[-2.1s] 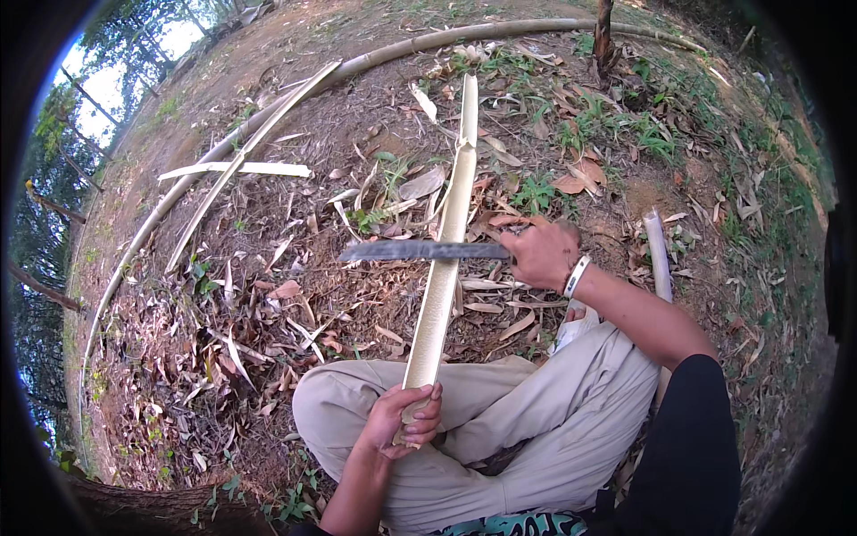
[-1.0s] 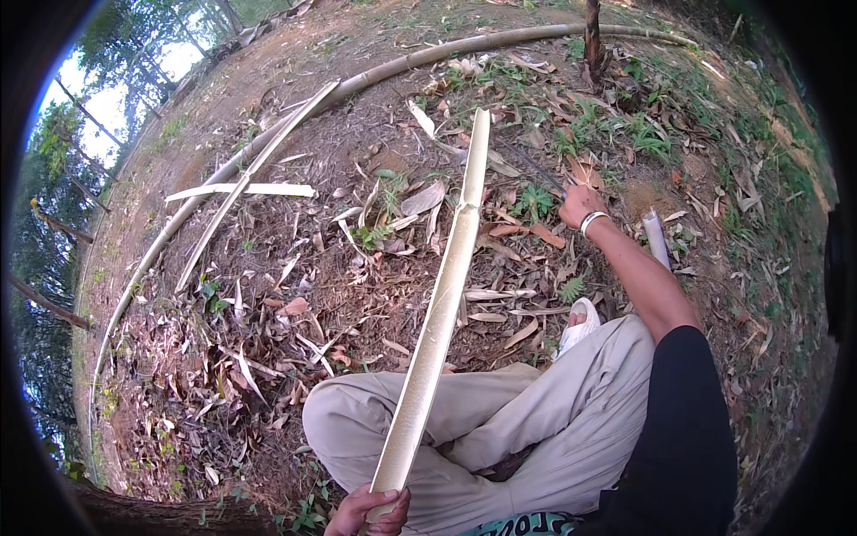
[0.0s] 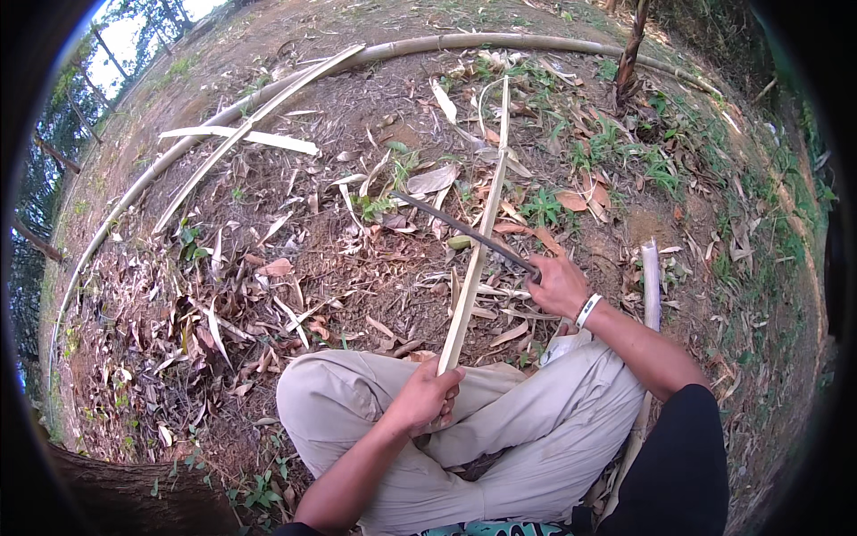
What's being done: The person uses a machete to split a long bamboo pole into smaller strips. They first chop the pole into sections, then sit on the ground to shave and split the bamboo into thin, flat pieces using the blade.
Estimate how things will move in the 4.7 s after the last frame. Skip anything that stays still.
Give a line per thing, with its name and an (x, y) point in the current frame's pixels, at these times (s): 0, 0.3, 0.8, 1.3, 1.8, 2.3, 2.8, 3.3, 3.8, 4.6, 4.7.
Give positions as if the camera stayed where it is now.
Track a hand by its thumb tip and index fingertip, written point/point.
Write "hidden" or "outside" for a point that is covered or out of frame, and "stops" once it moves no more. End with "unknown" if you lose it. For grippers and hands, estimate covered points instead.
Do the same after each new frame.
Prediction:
dark-bladed machete: (475, 237) (459, 242) (443, 300) (538, 179) (559, 181) (505, 98) (466, 134) (724, 50) hidden hidden hidden
wide split bamboo slat: (487, 225) (481, 225) (473, 234) (488, 221) (531, 169) (482, 38) outside hidden outside outside hidden
left hand: (464, 369)/(456, 376) (457, 365)/(450, 369) (439, 361)/(447, 373) (429, 339)/(467, 353) (533, 392)/(521, 378) (450, 275)/(449, 272) unknown
right hand: (529, 279)/(537, 275) (520, 282)/(526, 277) (515, 308)/(518, 298) (533, 233)/(542, 248) (537, 235)/(537, 229) (494, 185)/(500, 181) (470, 209)/(473, 202) (697, 122)/(688, 131) unknown

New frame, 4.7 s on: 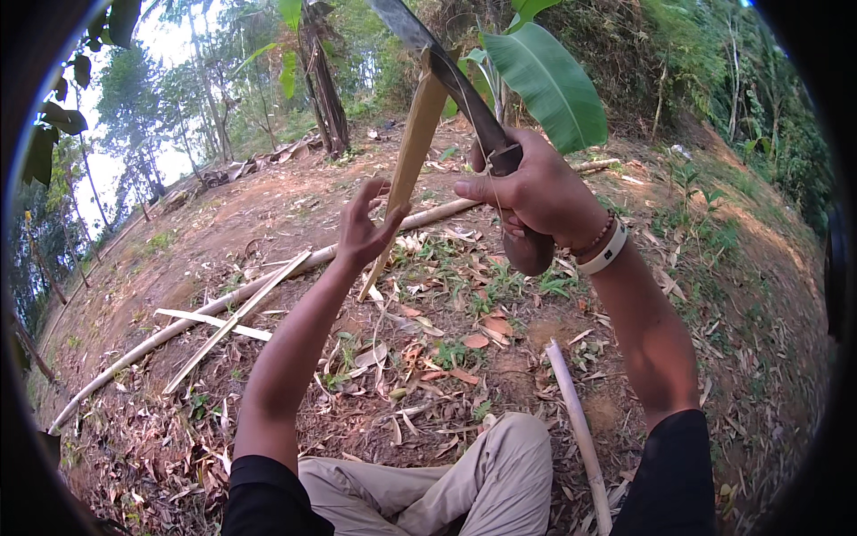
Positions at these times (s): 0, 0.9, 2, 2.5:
dark-bladed machete: (466, 96) (467, 107) (466, 121) (456, 120)
wide split bamboo slat: (404, 174) (394, 199) (381, 211) (375, 208)
left hand: (405, 202)/(390, 190) (387, 66)/(391, 56) (336, 75)/(320, 90) (321, 105)/(317, 108)
right hand: (459, 188)/(475, 169) (543, 198)/(531, 178) (548, 196)/(535, 174) (527, 179)/(530, 138)

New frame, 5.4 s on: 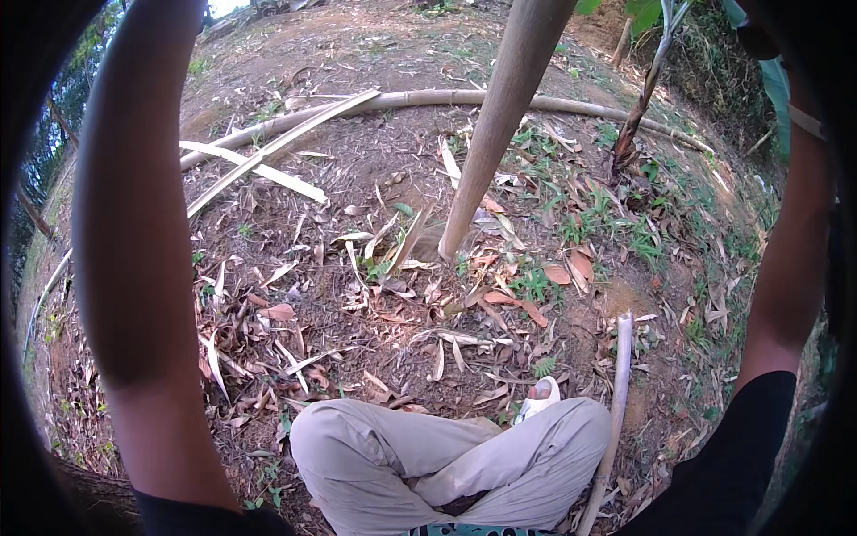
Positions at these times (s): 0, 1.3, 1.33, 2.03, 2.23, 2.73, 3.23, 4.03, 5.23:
dark-bladed machete: hidden (450, 230) (454, 231) (497, 247) (498, 195) (461, 277) (465, 275) (573, 247) (639, 256)
wide split bamboo slat: (506, 94) (439, 79) (454, 80) (544, 112) (547, 118) (488, 141) (523, 153) (568, 232) (550, 210)
narrow bamboo strip: hidden (371, 48) (393, 44) (524, 91) (510, 109) (474, 129) (416, 134) (316, 239) (322, 262)
left hand: outside (462, 125)/(448, 126) (474, 127)/(461, 128) (528, 144)/(513, 136) (517, 145)/(498, 143) (502, 156)/(487, 151) (463, 150)/(447, 157) (321, 232)/(333, 224) (470, 254)/(465, 237)
right hand: (638, 45)/(643, 36) (455, 268)/(471, 271) (455, 268)/(474, 274) (485, 273)/(500, 276) (488, 235)/(503, 246) (479, 319)/(486, 317) (492, 311)/(495, 310) (545, 288)/(554, 293) (609, 288)/(611, 287)

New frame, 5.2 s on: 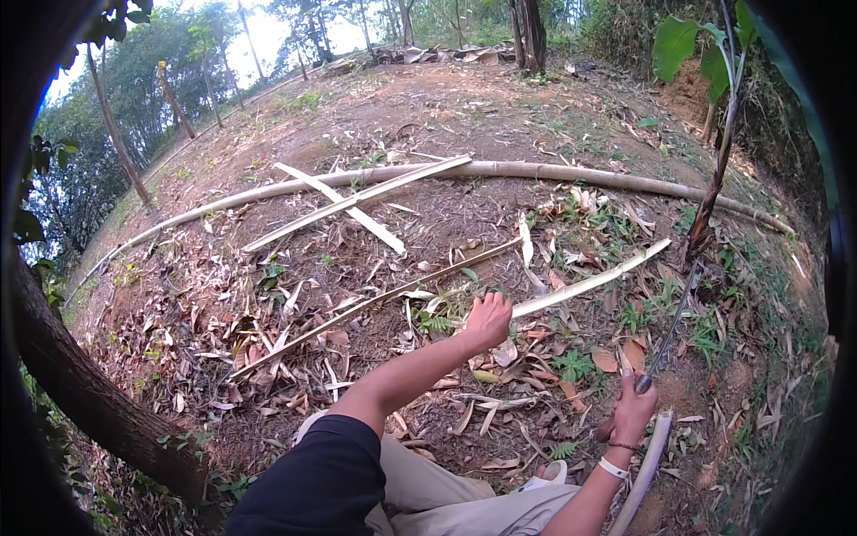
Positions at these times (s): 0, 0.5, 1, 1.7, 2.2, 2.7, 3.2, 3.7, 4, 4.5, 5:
dark-bladed machete: (666, 342) (508, 282) (400, 207) (664, 68) (618, 338) (438, 397) (431, 418) (420, 425) (452, 388) (455, 403) (557, 359)
wide split bamboo slat: (576, 288) (275, 333) (173, 177) (594, 218) (506, 319) (491, 373) (469, 385) (474, 393) (469, 394) (492, 404) (504, 422)
left hand: (501, 323)/(499, 306) (284, 307)/(286, 293) (130, 157)/(131, 142) (495, 356)/(490, 337) (482, 379)/(486, 377) (456, 425)/(456, 428) (445, 444)/(446, 449) (433, 441)/(438, 447) (423, 443)/(427, 447) (413, 451)/(415, 462) (405, 469)/(408, 480)
right hand: (628, 373)/(633, 373) (497, 357)/(509, 317) (424, 273)/(439, 263) (671, 62)/(668, 88) (585, 370)/(594, 379) (490, 432)/(498, 427) (489, 441)/(499, 436) (481, 451)/(489, 447) (499, 428)/(506, 421) (520, 420)/(523, 413) (575, 397)/(577, 390)

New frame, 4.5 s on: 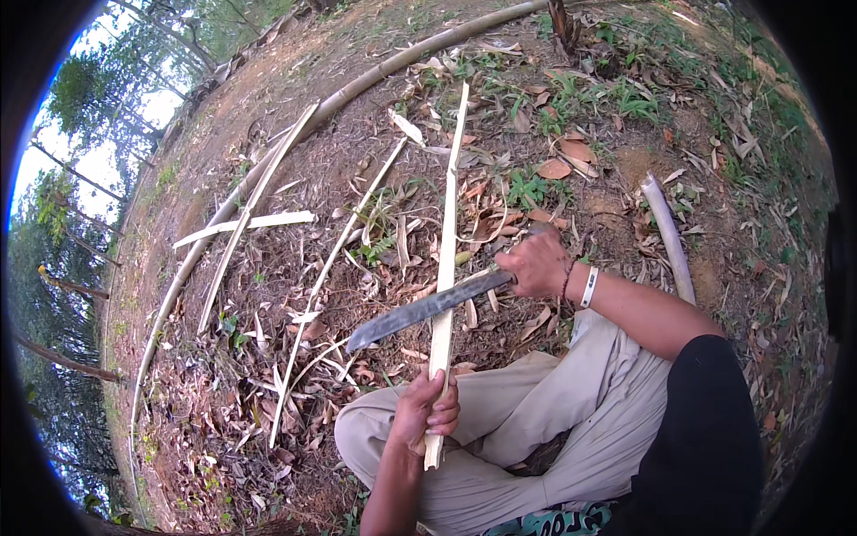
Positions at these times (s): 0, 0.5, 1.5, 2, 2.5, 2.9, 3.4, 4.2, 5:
dark-bladed machete: (445, 299) (506, 195) (473, 198) (476, 195) (335, 329) (380, 246) (356, 297) (354, 83) outside
wide split bamboo slat: (447, 255) (478, 260) (413, 263) (354, 270) (332, 316) (326, 313) (327, 297) (142, 24) outside
left hand: (438, 371)/(448, 380) (447, 394)/(457, 401) (318, 358)/(389, 327) (285, 352)/(290, 339) outside/(209, 526) outside/(227, 505) outside/(232, 484) unknown
right hand: (515, 270)/(513, 262) (550, 217)/(548, 209) (533, 226)/(540, 220) (520, 234)/(534, 227) (429, 349)/(450, 326) (438, 289)/(469, 274) (429, 297)/(460, 284) (392, 150)/(421, 123) outside

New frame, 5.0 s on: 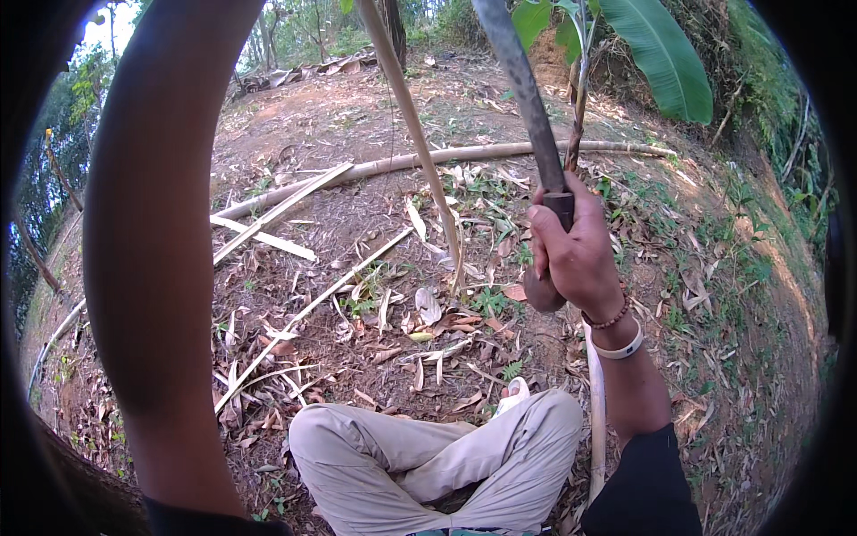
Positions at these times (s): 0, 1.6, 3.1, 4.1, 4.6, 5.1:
dark-bladed machete: (538, 127) (392, 301) (474, 317) (430, 315) (429, 314) (435, 317)
wide split bamboo slat: (412, 121) (330, 313) (326, 348) (293, 320) (283, 318) (285, 321)
right hand: (533, 205)/(537, 200) (420, 374)/(431, 358) (490, 353)/(494, 348) (485, 346)/(480, 328) (488, 346)/(488, 336) (498, 342)/(496, 327)

